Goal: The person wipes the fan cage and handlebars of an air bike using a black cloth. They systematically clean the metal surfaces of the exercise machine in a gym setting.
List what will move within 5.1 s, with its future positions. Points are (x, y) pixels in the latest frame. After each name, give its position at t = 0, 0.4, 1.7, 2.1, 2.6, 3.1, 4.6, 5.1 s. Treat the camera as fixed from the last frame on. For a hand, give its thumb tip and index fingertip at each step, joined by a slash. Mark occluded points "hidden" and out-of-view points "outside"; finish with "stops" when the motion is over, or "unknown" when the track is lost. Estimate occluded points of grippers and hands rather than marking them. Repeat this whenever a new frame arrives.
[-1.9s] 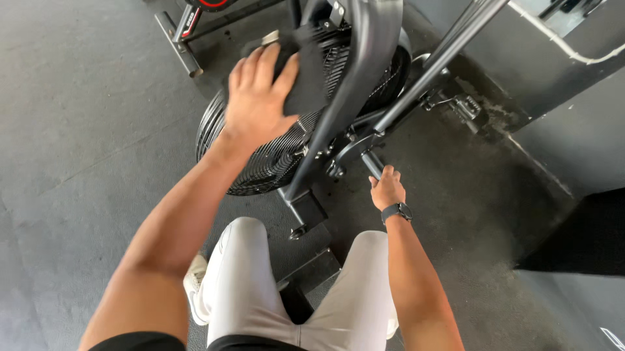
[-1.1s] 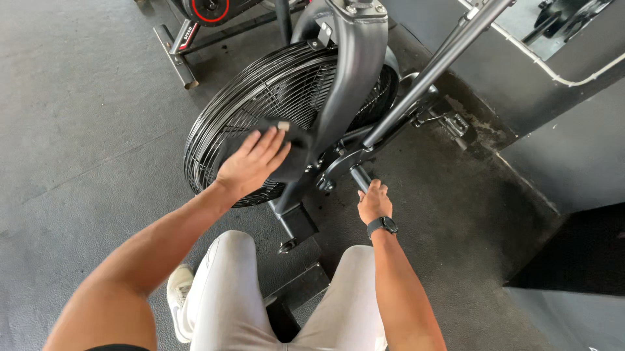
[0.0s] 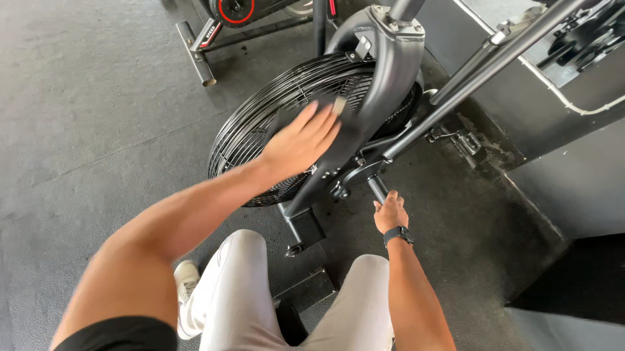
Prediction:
black cloth: (314, 131) (278, 132) (220, 183) (350, 70) (224, 150) (331, 58) (233, 160) (351, 71)
left hand: (328, 144)/(343, 127) (285, 150)/(312, 133) (247, 175)/(224, 165) (366, 106)/(355, 42) (257, 146)/(230, 131) (360, 86)/(331, 52) (265, 173)/(228, 138) (365, 110)/(364, 48)

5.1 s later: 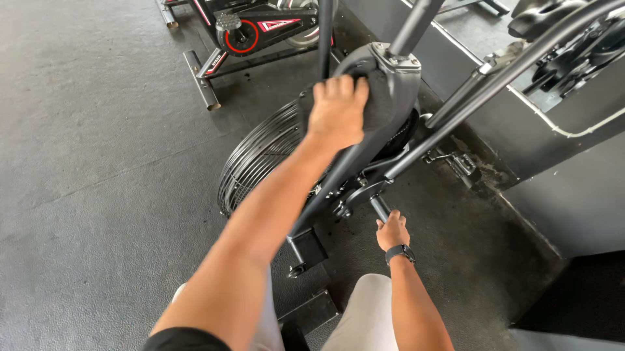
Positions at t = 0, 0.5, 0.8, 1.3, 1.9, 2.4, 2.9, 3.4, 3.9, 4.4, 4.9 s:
black cloth: (352, 99) (246, 190) (296, 138) (312, 167) (332, 146) (266, 221) (326, 154) (293, 173) (263, 185) (345, 115) (238, 201)
left hand: (365, 134)/(364, 79) (267, 200)/(236, 177) (307, 176)/(306, 124) (330, 174)/(342, 159) (352, 154)/(365, 138) (286, 228)/(294, 212) (340, 167)/(353, 146) (305, 182)/(320, 163) (278, 211)/(277, 168) (357, 151)/(357, 89) (264, 212)/(224, 177)

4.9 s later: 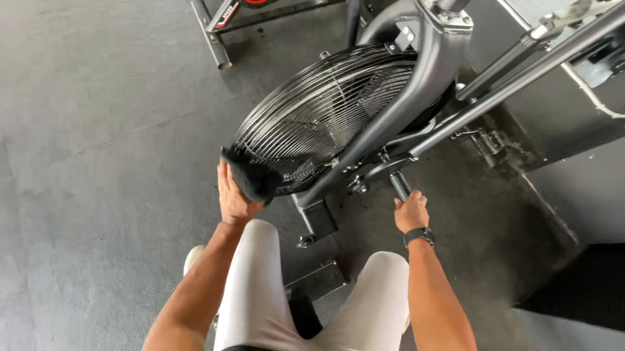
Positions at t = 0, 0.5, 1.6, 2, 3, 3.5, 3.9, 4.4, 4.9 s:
black cloth: (250, 175) (360, 85) (269, 157) (310, 116) (354, 103) (267, 194) (355, 120) (283, 193) (358, 120)
left hand: (278, 188)/(236, 150) (366, 123)/(372, 60) (296, 180)/(266, 128) (327, 150)/(316, 95) (356, 121)/(383, 90) (282, 195)/(305, 178) (373, 127)/(395, 103) (302, 194)/(317, 180) (380, 132)/(396, 103)

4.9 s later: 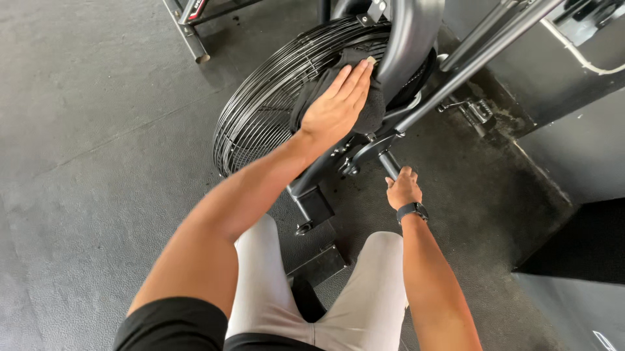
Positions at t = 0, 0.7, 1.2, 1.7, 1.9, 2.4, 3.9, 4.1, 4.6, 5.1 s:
black cloth: (340, 96) (272, 144) (304, 75) (260, 117) (238, 144) (352, 40) (207, 157) (237, 82) (321, 61) (252, 113)
left hand: (363, 107)/(378, 74) (272, 153)/(283, 126) (322, 119)/(316, 59) (288, 147)/(260, 95) (264, 161)/(222, 116) (368, 73)/(359, 7) (212, 139)/(221, 143) (262, 95)/(250, 75) (343, 85)/(316, 35) (282, 124)/(247, 97)

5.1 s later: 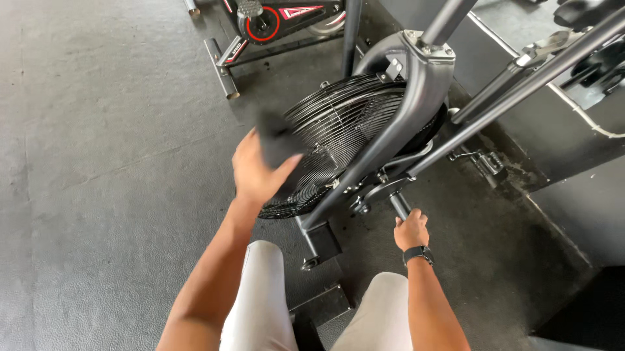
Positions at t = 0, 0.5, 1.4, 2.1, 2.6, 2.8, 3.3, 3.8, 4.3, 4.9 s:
black cloth: (276, 148) (373, 89) (373, 88) (264, 173) (365, 98) (291, 150) (338, 114) (295, 167) (345, 120) (261, 191)
left hand: (302, 160)/(274, 134) (395, 120)/(378, 67) (395, 126)/(377, 67) (289, 189)/(251, 155) (376, 142)/(380, 79) (312, 176)/(293, 138) (347, 156)/(351, 99) (302, 192)/(315, 152) (353, 153)/(372, 110) (270, 224)/(278, 177)

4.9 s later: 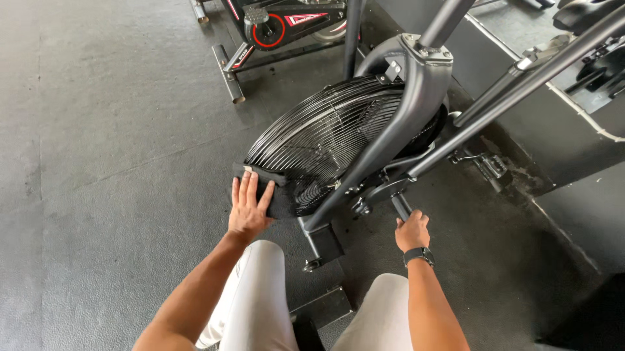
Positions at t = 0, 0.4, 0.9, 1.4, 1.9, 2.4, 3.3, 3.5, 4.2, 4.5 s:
black cloth: (264, 192) (343, 126) (281, 206) (359, 118) (265, 191) (350, 124) (303, 189) (263, 198) (288, 181) (302, 165)
left hand: (272, 224)/(280, 178) (354, 142)/(375, 116) (301, 209)/(320, 193) (365, 133)/(390, 100) (276, 211)/(277, 173) (365, 138)/(387, 117) (318, 189)/(336, 173) (273, 204)/(293, 189) (287, 189)/(313, 169) (291, 197)/(320, 158)

